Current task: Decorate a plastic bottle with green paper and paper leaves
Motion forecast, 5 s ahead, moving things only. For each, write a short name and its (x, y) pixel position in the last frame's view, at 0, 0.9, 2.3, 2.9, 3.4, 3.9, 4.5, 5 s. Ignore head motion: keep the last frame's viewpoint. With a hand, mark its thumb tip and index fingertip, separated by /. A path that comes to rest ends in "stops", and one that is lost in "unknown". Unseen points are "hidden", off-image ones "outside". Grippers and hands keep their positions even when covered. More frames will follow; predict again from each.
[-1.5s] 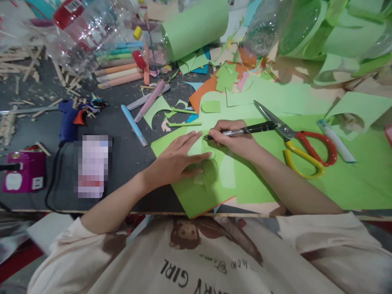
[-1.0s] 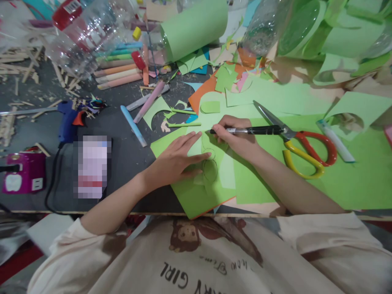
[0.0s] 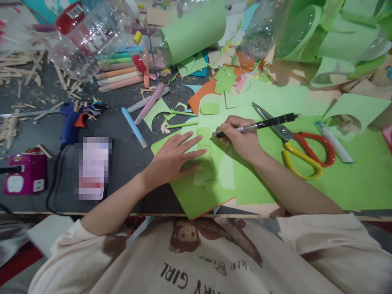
black pen: (256, 126) (248, 133) (247, 128) (243, 130) (249, 127) (247, 128) stops
right hand: (218, 126)/(227, 138) (213, 134)/(230, 143) (213, 126)/(221, 137) (212, 129)/(220, 139) (215, 128)/(223, 138) (215, 130)/(226, 140) (215, 133)/(227, 142) (211, 127)/(221, 139)

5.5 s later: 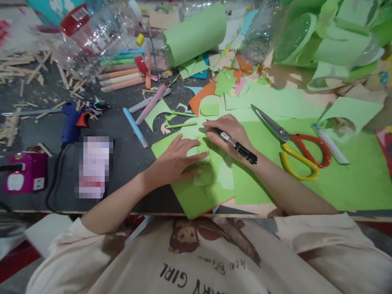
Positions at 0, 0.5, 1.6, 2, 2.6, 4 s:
black pen: (233, 144) (224, 146) (246, 135) (233, 139) hidden (191, 143)
green paper strip with drawn ovals: (204, 158) (202, 158) (199, 140) (188, 122) (191, 136) (164, 131)
left hand: (197, 168)/(208, 155) (196, 166)/(206, 150) (198, 144)/(188, 140) (197, 128)/(188, 134) (200, 139)/(193, 151) (186, 131)/(180, 151)
right hand: (206, 134)/(200, 132) (205, 139)/(196, 131) (217, 129)/(220, 115) (220, 127)/(213, 121) (211, 147)/(217, 155) (278, 143)/(278, 133)

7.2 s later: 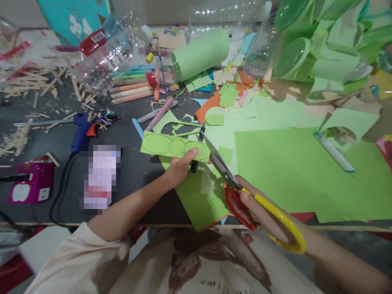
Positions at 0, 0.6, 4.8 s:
scissors with red and yellow handles: (240, 188) (241, 190) (244, 195)
green paper strip with drawn ovals: (176, 147) (179, 142) (202, 143)
left hand: (199, 147)/(206, 164) (197, 147)/(200, 161) (205, 145)/(192, 159)
right hand: (235, 192)/(218, 188) (237, 198)/(231, 203) (250, 203)/(232, 204)

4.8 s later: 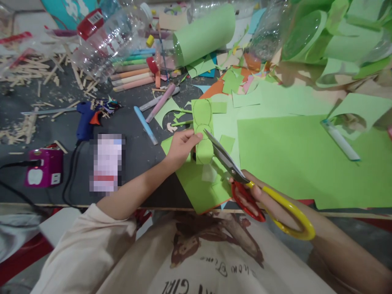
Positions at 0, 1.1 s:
left hand: (206, 132)/(193, 147) (212, 136)/(196, 157)

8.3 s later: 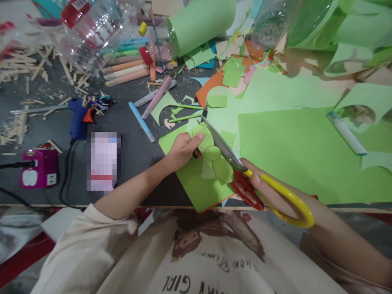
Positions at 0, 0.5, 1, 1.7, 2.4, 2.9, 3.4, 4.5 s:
scissors with red and yellow handles: hidden hidden (245, 171) (253, 171) (269, 148) (279, 113) (282, 111) (282, 111)
green paper strip with drawn ovals: (212, 153) (212, 153) (209, 154) (197, 154) (195, 154) (194, 153) (197, 154) (202, 125)
left hand: (212, 130)/(200, 159) (209, 131)/(199, 159) (209, 132)/(190, 155) (207, 131)/(198, 150) (208, 131)/(201, 146) (212, 132)/(200, 135) (216, 140)/(207, 126) (204, 132)/(199, 139)

